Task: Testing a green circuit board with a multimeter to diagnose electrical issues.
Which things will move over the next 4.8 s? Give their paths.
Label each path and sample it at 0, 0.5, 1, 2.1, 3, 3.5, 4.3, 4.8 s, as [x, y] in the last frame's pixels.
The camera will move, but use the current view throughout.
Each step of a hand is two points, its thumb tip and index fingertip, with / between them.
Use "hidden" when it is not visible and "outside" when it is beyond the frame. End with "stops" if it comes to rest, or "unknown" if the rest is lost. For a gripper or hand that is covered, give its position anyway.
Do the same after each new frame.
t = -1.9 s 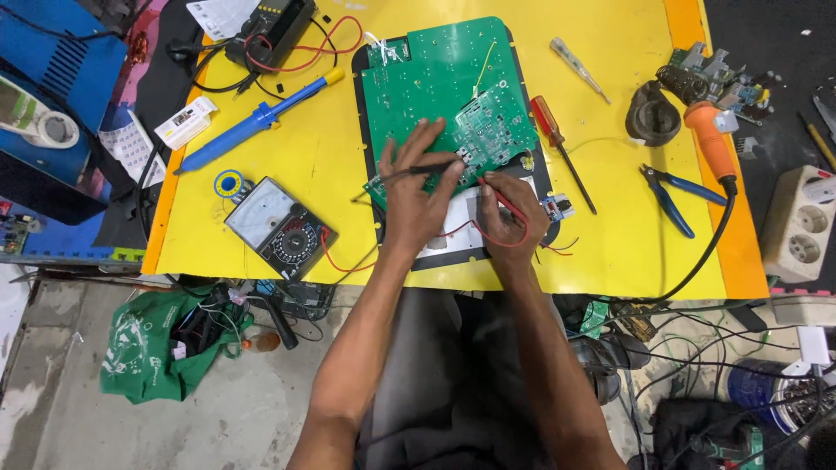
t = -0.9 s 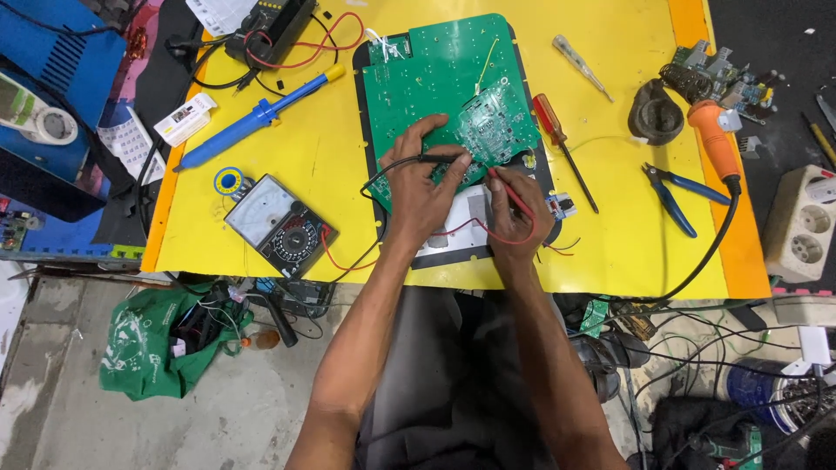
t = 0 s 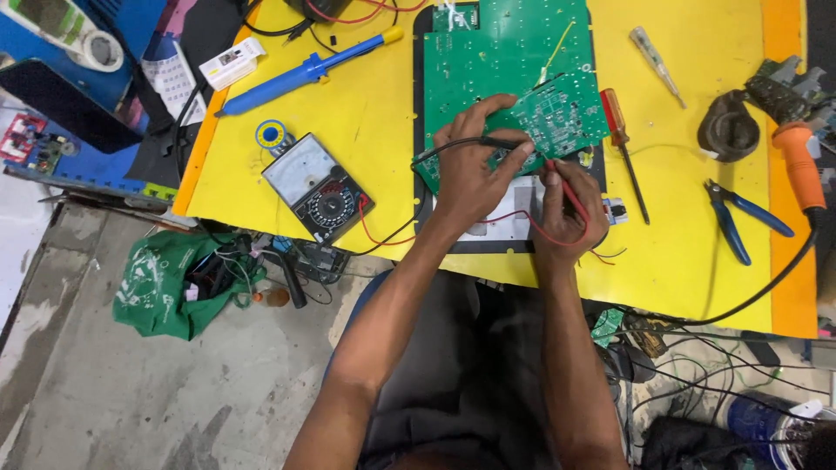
black multimeter probe: [499, 142] [482, 142] [479, 142] [482, 146] stops
red multimeter probe: [568, 191] [568, 196] [566, 193] [567, 192] [559, 191] [560, 191] [559, 192] [551, 188]
right hand: [552, 174]/[557, 165] [552, 176]/[556, 168] [545, 178]/[551, 166] [546, 176]/[553, 165] [538, 174]/[544, 164] [539, 172]/[546, 164] [540, 173]/[545, 164] [531, 173]/[540, 167]

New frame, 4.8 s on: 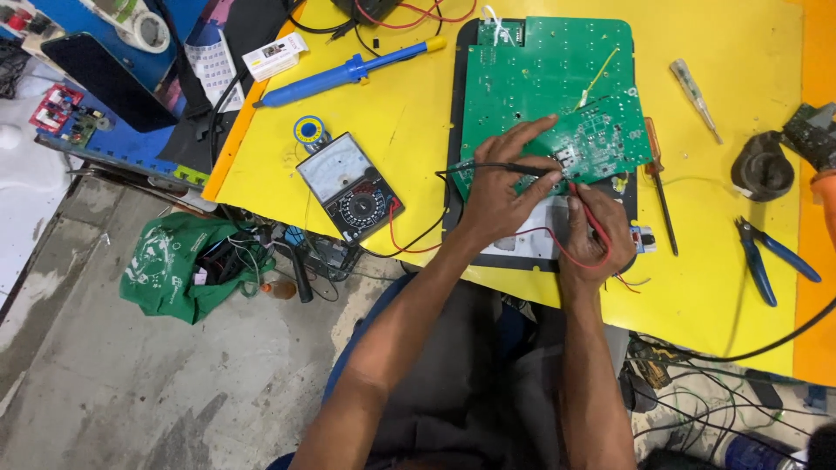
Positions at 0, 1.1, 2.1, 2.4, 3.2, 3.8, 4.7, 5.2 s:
left hand: [559, 173]/[567, 169] [557, 174]/[565, 169] [549, 169]/[558, 171] [551, 170]/[559, 170] [553, 171]/[562, 169] [552, 171]/[563, 169] [560, 173]/[566, 151] [560, 174]/[569, 169]
right hand: [570, 196]/[580, 191] [577, 198]/[584, 193] [575, 197]/[581, 193] [576, 197]/[581, 192] [579, 198]/[582, 191] [575, 197]/[580, 192] [588, 200]/[597, 193] [585, 197]/[593, 190]

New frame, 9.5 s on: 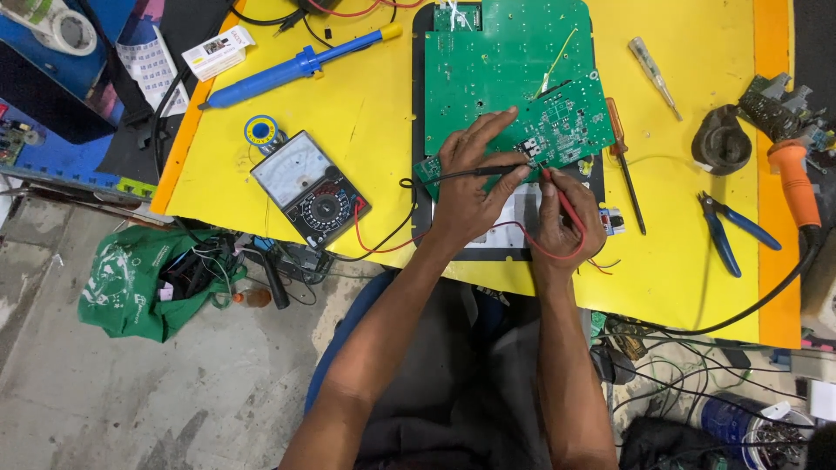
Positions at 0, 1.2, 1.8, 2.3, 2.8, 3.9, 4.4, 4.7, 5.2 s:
black multimeter probe: [494, 170] [494, 170] [498, 171] [477, 157] [480, 165] stops
left hand: [526, 166]/[534, 159] [531, 166]/[538, 157] [536, 170]/[536, 159] [514, 159]/[516, 154] [514, 170]/[520, 159] [513, 168]/[518, 140] [513, 169]/[521, 157] [514, 169]/[521, 150] [514, 169]/[521, 163]
right hand: [548, 184]/[556, 176] [559, 186]/[564, 175] [554, 183]/[560, 176] [554, 185]/[564, 178] [544, 193]/[550, 184] [534, 193]/[542, 185] stops

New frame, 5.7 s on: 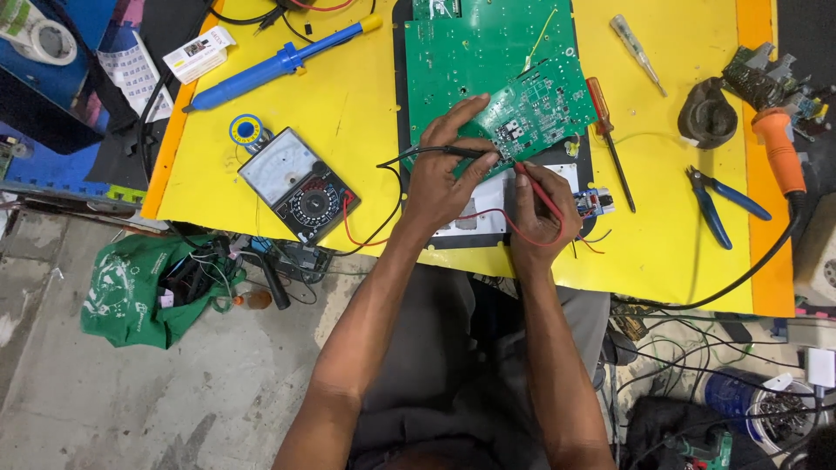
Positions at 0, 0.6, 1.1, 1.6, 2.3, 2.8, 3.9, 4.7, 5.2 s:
red multimeter probe: [539, 189] [540, 191] [540, 190] [539, 190] [541, 190] [546, 189] [545, 188] [544, 188] [560, 174]
left hand: [499, 154]/[503, 144] [495, 152]/[503, 147] [494, 152]/[502, 147] [494, 152]/[503, 143] [496, 154]/[505, 146] [500, 149]/[489, 105] stops
right hand: [520, 176]/[528, 168] [519, 176]/[527, 169] [520, 178]/[528, 169] [519, 176]/[528, 170] [521, 177]/[529, 169] [528, 175]/[536, 166] [526, 174]/[535, 164] [524, 176]/[534, 167] [538, 163]/[540, 154]

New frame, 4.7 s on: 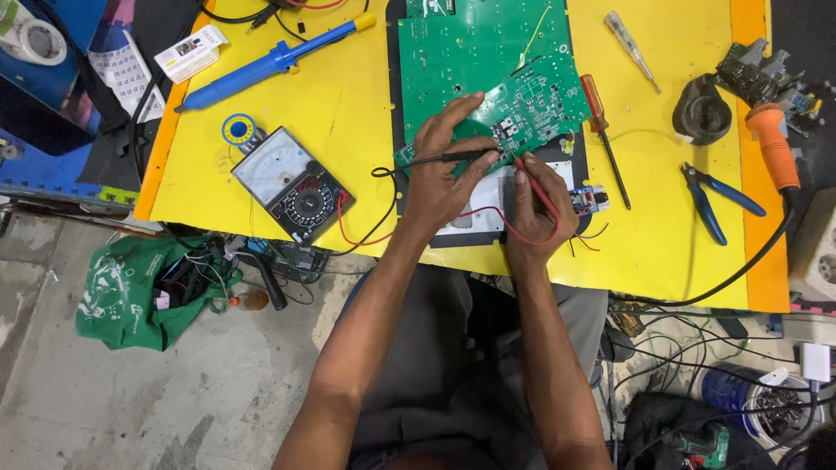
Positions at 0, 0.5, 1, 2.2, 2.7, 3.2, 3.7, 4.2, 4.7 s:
red multimeter probe: [538, 185] [555, 171] stops
right hand: [518, 173]/[528, 164] [532, 161]/[534, 152] [530, 160]/[530, 150] [527, 160]/[529, 152] [529, 161]/[530, 153] [539, 160]/[538, 151] stops

